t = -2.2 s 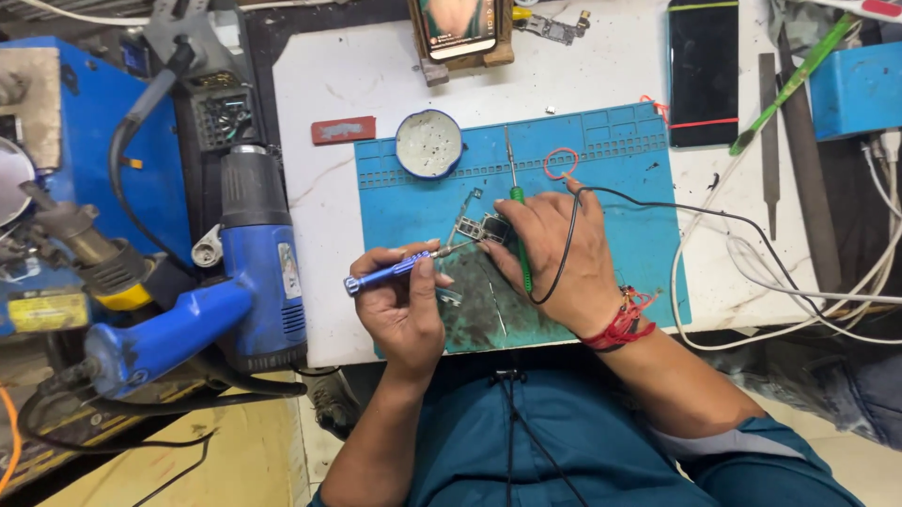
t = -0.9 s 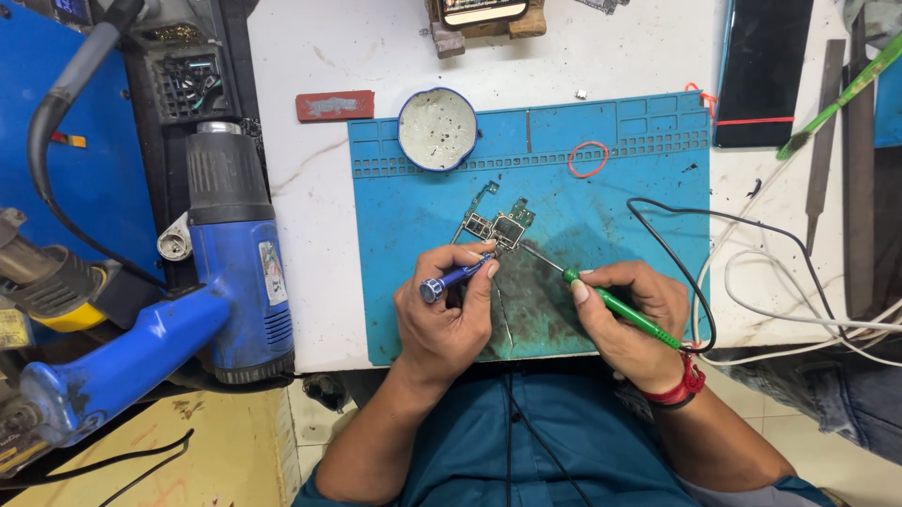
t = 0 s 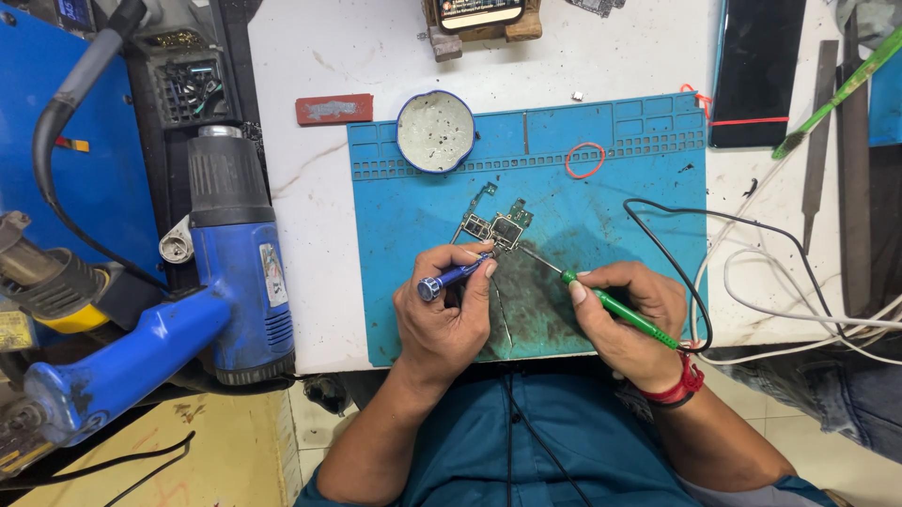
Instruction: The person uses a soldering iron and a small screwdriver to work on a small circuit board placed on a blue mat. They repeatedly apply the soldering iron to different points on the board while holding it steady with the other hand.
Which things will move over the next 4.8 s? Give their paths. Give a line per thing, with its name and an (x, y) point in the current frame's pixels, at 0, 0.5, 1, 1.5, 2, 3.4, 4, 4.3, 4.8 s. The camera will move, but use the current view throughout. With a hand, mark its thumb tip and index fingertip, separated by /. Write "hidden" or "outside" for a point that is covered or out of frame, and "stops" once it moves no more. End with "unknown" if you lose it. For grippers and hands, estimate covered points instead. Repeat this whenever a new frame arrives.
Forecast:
blue precision screwdriver: (461, 272) (461, 272) (461, 272) (462, 272) (460, 272) (458, 276) (409, 288) (413, 282) (453, 267)
green soldering iron: (605, 299) (604, 298) (604, 298) (602, 298) (600, 298) (604, 292) (527, 248) (533, 247) (618, 289)
left hand: (489, 262)/(467, 257) (488, 262)/(469, 257) (490, 264)/(469, 257) (489, 262)/(468, 257) (490, 263)/(469, 258) (488, 268)/(466, 260) (440, 280)/(415, 269) (443, 273)/(418, 263) (488, 262)/(469, 251)
right hand: (576, 285)/(585, 282) (577, 286)/(586, 280) (578, 285)/(585, 279) (576, 286)/(584, 281) (575, 287)/(583, 282) (585, 281)/(588, 269) (517, 271)/(505, 234) (505, 268)/(516, 233) (596, 280)/(602, 267)

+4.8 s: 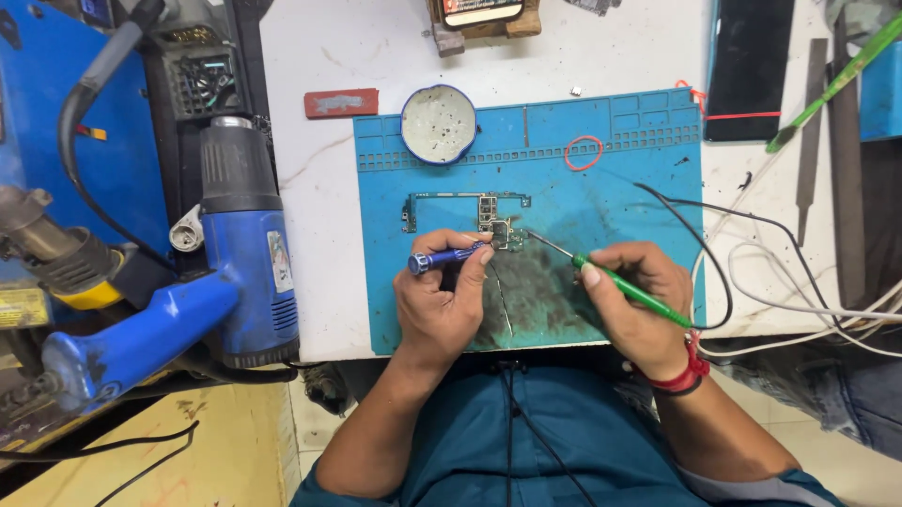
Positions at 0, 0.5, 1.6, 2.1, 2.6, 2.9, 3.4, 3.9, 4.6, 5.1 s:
green soldering iron: (612, 279) (606, 282) (604, 281) stops
right hand: (590, 270)/(596, 258) (577, 270)/(587, 266) (575, 269)/(585, 265) (574, 270)/(583, 266) (571, 270)/(581, 266) (571, 270)/(581, 265) (569, 271)/(577, 264) (565, 271)/(574, 265) (567, 273)/(576, 267) (574, 271)/(581, 262)

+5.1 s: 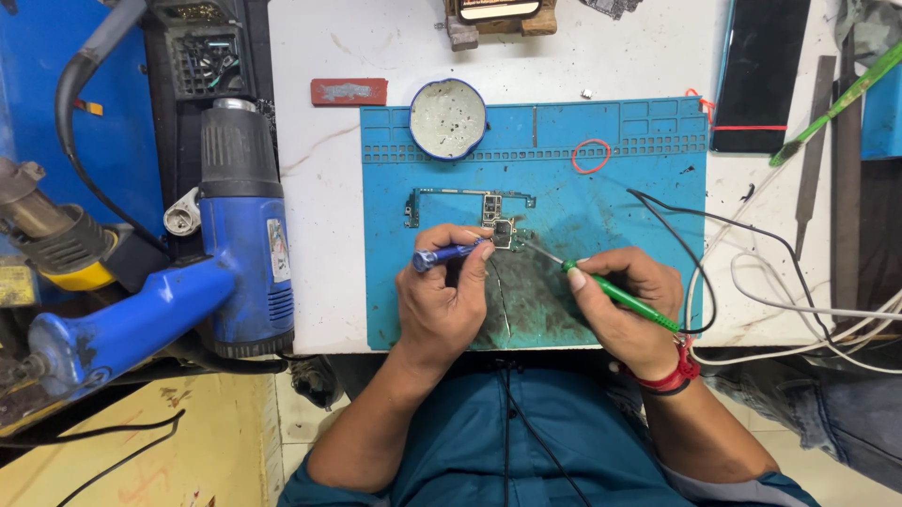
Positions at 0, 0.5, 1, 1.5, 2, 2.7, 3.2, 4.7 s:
blue precision screwdriver: (451, 252) (373, 214) (342, 199) stops
green soldering iron: (602, 284) (604, 279) (604, 285) (603, 284) (625, 291) (586, 274) (581, 277) (582, 280)
small circuit board with long thin arm: (493, 215) (493, 215) (496, 213) (497, 212) (511, 220) (510, 202) stops
left hand: (485, 247)/(467, 235) (387, 223)/(358, 194) (499, 267)/(511, 241) (501, 267)/(511, 240) (530, 266)/(513, 230) (488, 258)/(482, 235) (490, 257)/(488, 236) (490, 261)/(489, 241)
right hand: (578, 273)/(585, 265) (580, 268)/(586, 260) (574, 272)/(584, 268) (570, 264)/(580, 259) (606, 274)/(617, 262) (547, 249)/(556, 241) (538, 249)/(550, 244) (555, 268)/(565, 265)

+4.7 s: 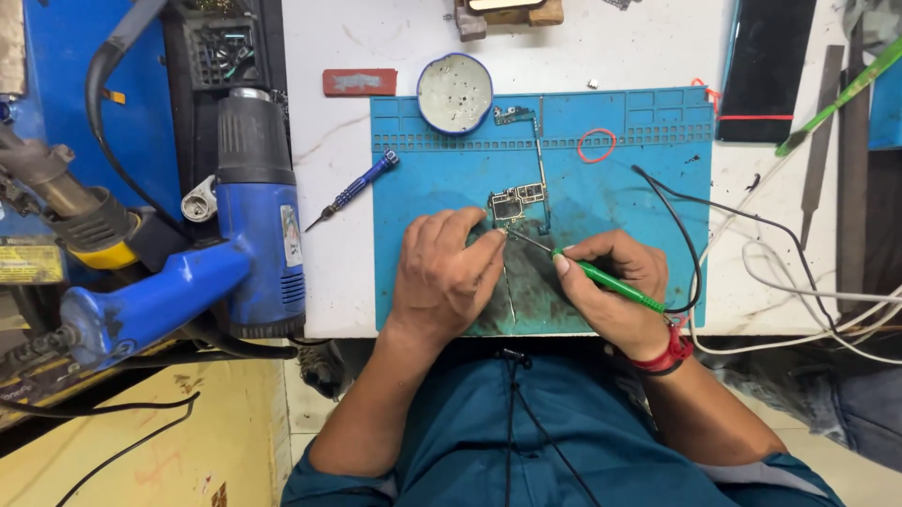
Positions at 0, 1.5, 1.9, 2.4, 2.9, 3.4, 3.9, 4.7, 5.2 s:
green soldering iron: (589, 270) (590, 270) (592, 269) (612, 268) (673, 256) (686, 283) (619, 255) stops
small circuit board with long thin arm: (520, 199) (518, 197) (521, 197) (528, 203) (546, 204) (537, 230) (530, 231) stops
red rubber band loop: (596, 145) (596, 145) (596, 145) (596, 145) (596, 145) (605, 164) stops
left hand: (499, 252)/(498, 232) (500, 248)/(499, 230) (500, 253)/(499, 232) (517, 254)/(501, 227) (529, 240)/(520, 192) (540, 270)/(502, 203) (525, 269)/(496, 194) (516, 265)/(508, 217) (517, 266)/(508, 219)
right hand: (562, 258)/(572, 255) (562, 258)/(571, 255) (565, 260)/(573, 255) (577, 249)/(581, 246) (645, 233)/(657, 225) (675, 268)/(666, 260) (594, 244)/(600, 237) stops

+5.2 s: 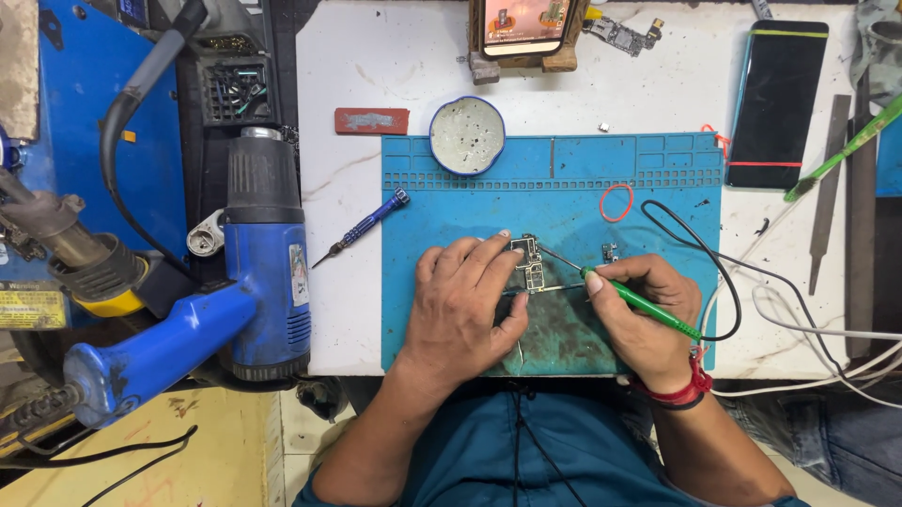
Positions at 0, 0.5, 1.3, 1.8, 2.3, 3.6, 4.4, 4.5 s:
green soldering iron: (620, 292) (620, 291) (620, 292) (623, 293) (633, 300) (625, 296) (634, 299) (636, 305)
right hand: (594, 279)/(602, 274) (595, 277)/(601, 272) (595, 279)/(601, 272) (597, 280)/(604, 276) (603, 282)/(612, 281) (596, 282)/(606, 282) (609, 286)/(618, 282) (609, 291)/(617, 285)

